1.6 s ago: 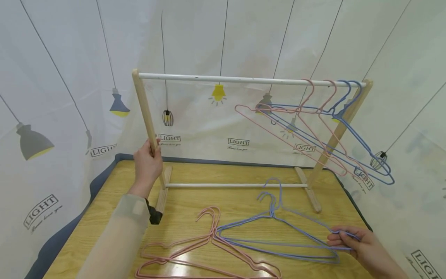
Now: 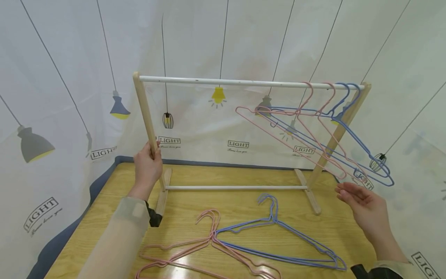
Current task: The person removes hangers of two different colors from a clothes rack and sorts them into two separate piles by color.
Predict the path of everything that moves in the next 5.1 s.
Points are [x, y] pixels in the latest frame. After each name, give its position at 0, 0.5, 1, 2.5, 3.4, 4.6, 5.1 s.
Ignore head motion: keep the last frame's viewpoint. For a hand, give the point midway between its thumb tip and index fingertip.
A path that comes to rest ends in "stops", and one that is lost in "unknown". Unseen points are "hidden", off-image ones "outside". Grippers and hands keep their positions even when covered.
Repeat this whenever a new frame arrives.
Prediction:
pink wire hanger: [293, 130] [295, 130] [292, 131] [243, 201] [213, 251] stops
right hand: [334, 186] [326, 169] [325, 163] [297, 212] [268, 250] [328, 191] [348, 177]

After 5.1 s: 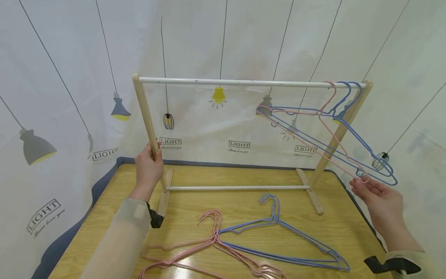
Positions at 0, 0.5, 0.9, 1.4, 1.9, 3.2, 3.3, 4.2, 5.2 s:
pink wire hanger: [315, 133] [315, 132] [312, 130] [316, 124] [293, 143] [217, 244] [216, 246] [215, 255] [215, 255]
right hand: [350, 177] [342, 168] [342, 164] [351, 160] [341, 177] [274, 252] [274, 253] [270, 253] [366, 165]

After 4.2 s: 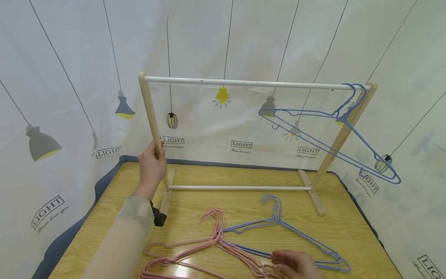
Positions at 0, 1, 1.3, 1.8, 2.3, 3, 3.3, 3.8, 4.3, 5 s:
blue hanger with small hooks: [330, 134] [330, 134] [330, 134] [326, 134] [326, 134] [327, 124] [324, 126] [320, 151] [314, 191] [300, 227]
right hand: [272, 253] [370, 167] [382, 162] [356, 170] [363, 169] [376, 161] [377, 165] [383, 186] [376, 216] [358, 241]

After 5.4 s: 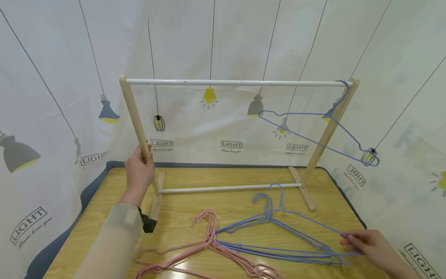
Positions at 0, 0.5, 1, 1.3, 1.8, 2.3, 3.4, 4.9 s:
blue notched wire hanger: [324, 130] [324, 130] [324, 130] [324, 130] [324, 133] [319, 129] [294, 179] [280, 227]
right hand: [337, 232] [340, 214] [347, 197] [354, 182] [355, 165] [368, 157] [353, 194] [328, 231]

